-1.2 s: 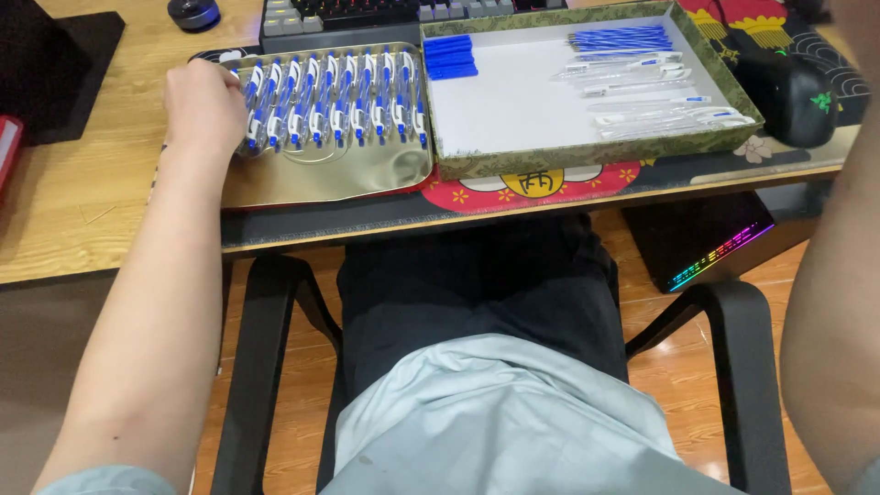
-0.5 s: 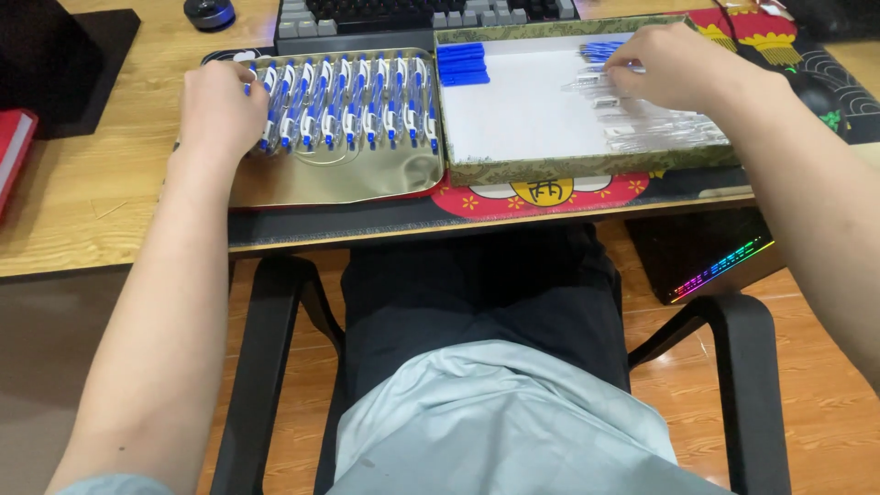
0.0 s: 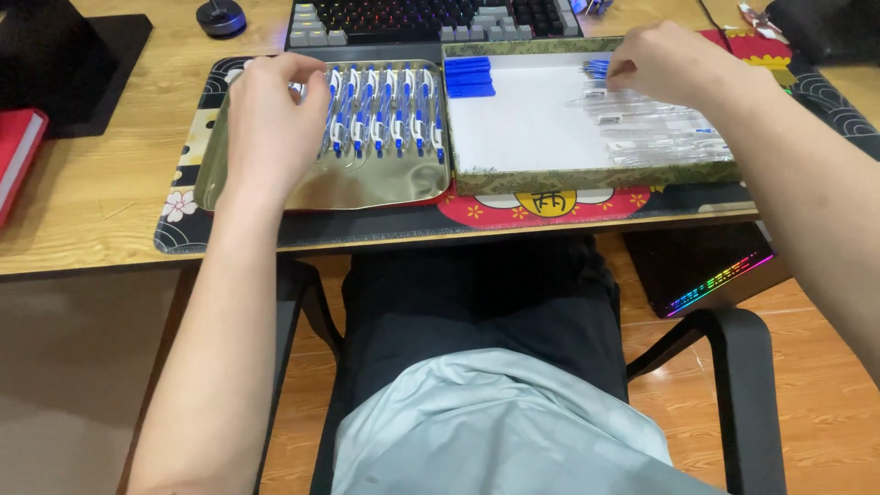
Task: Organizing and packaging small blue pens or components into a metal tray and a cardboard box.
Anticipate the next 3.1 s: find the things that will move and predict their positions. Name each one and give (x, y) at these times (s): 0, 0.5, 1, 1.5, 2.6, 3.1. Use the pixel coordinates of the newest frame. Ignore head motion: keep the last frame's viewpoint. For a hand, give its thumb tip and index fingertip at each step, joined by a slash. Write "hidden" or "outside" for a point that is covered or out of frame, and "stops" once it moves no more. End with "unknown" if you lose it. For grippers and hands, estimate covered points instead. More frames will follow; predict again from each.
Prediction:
clear pen barrel with white clip: hidden (526, 85) (424, 125) (442, 146) (430, 167) (425, 199)
left hand: (312, 74)/(327, 74) (454, 99)/(463, 83) (416, 149)/(408, 143) (428, 162)/(424, 146) (410, 154)/(412, 153) (444, 175)/(441, 112)
right hand: (612, 80)/(614, 83) outside/(521, 6) (474, 137)/(473, 143) (465, 161)/(478, 178) (507, 134)/(494, 131) (490, 96)/(490, 96)

